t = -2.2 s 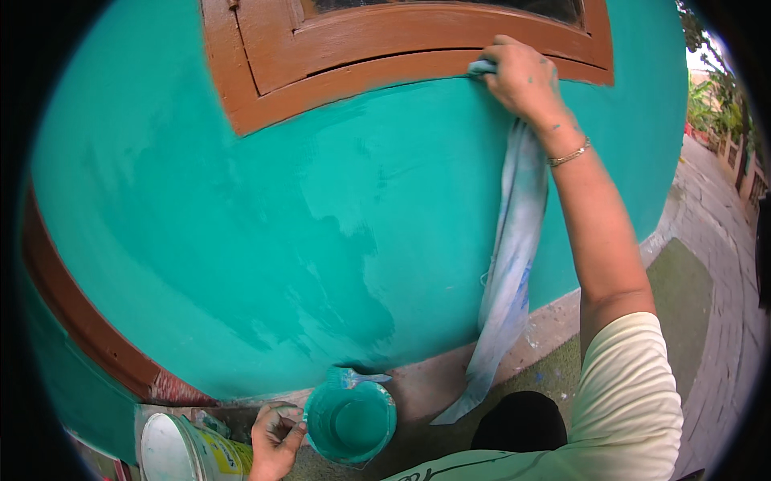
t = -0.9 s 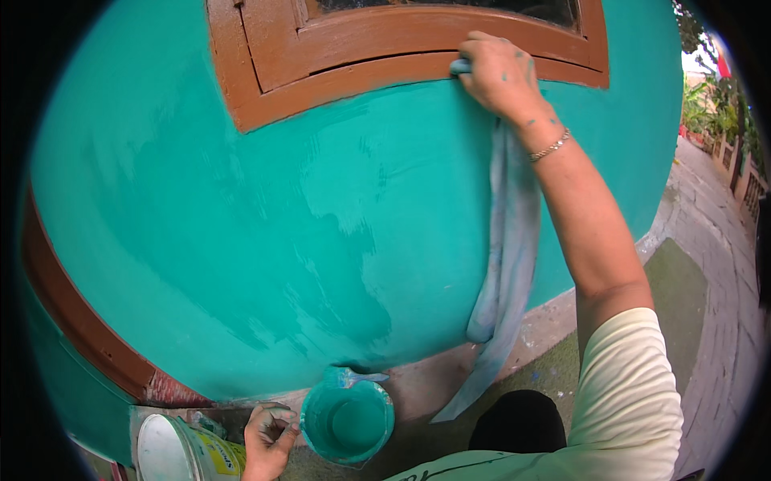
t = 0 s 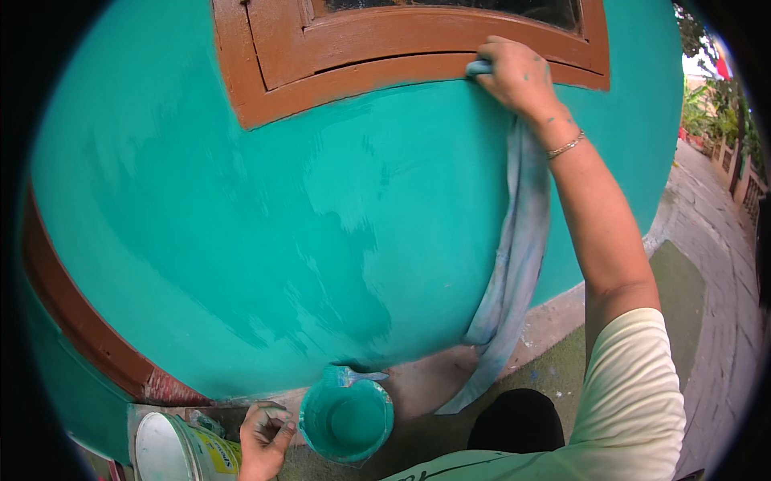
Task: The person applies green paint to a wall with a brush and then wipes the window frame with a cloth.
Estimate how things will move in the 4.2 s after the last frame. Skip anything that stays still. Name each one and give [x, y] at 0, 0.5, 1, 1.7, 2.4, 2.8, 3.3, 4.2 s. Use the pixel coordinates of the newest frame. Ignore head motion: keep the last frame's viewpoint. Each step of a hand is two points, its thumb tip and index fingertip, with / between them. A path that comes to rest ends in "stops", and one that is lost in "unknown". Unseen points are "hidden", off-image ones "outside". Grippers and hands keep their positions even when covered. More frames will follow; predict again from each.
long paint-stained light blue cloth: [523, 231] [515, 233] [542, 225] [530, 235] [453, 241] [450, 245] [501, 254] [567, 233]
left hand: [291, 426]/[289, 418] [283, 430]/[280, 423] [283, 433]/[279, 426] [285, 432]/[281, 424] [278, 434]/[274, 425] [279, 437]/[275, 428] [277, 442]/[274, 434] [294, 429]/[292, 423]
right hand: [484, 68]/[483, 59] [476, 67]/[480, 62] [540, 59]/[536, 62] [515, 71]/[525, 64] [402, 75]/[412, 67] [377, 79]/[383, 72] [463, 65]/[472, 64] [596, 80]/[596, 86]

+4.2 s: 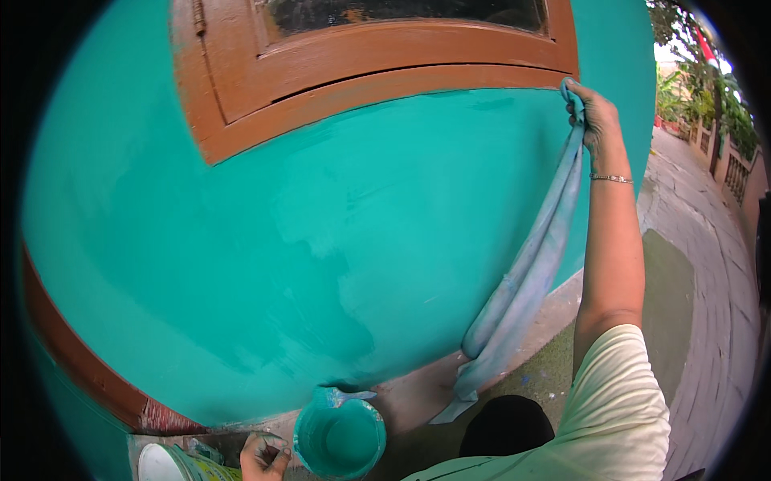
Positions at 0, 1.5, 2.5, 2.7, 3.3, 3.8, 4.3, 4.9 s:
long paint-stained light blue cloth: [543, 240] [558, 224] [483, 242] [491, 282] [450, 298] [450, 291] [437, 261] [454, 242]
left hand: [288, 453]/[285, 448] [344, 444]/[347, 440] [323, 472]/[328, 464] [320, 475]/[319, 467] [313, 478]/[316, 468] [313, 479]/[317, 469] [308, 480]/[313, 471] [312, 475]/[319, 465]
right hand: [564, 82]/[564, 88] [542, 81]/[548, 83] [450, 87]/[457, 86] [437, 93]/[448, 90] [381, 105]/[387, 102] [407, 93]/[412, 94] [409, 96]/[417, 95] [434, 82]/[442, 80]

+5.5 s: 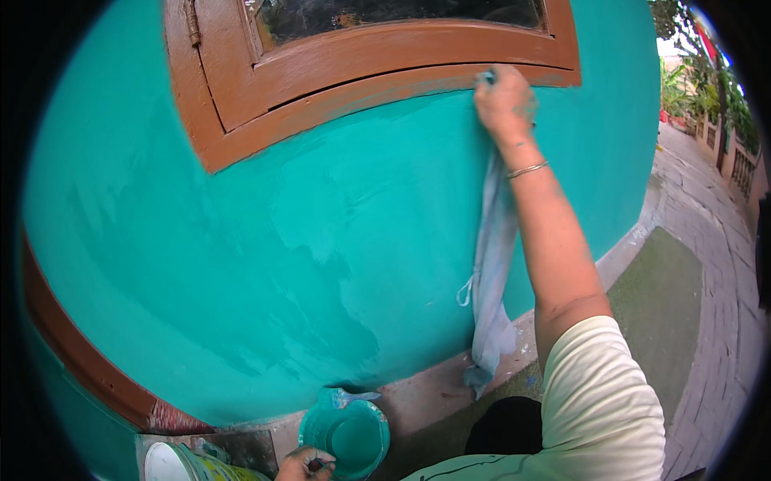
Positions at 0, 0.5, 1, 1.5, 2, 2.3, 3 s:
long paint-stained light blue cloth: [495, 238] [471, 244] [461, 249] [506, 233] [380, 274] [316, 362] [263, 459]
left hand: [324, 471]/[332, 463] [327, 469]/[335, 462] [329, 467]/[335, 460] [315, 471]/[319, 465] [315, 468]/[318, 459] [357, 462]/[322, 412] outside/[361, 472]
right hand: [474, 79]/[481, 79] [433, 86]/[440, 83] [413, 93]/[426, 92] [484, 63]/[494, 68] [275, 148]/[291, 153] [252, 255]/[257, 279] [212, 415]/[207, 386]

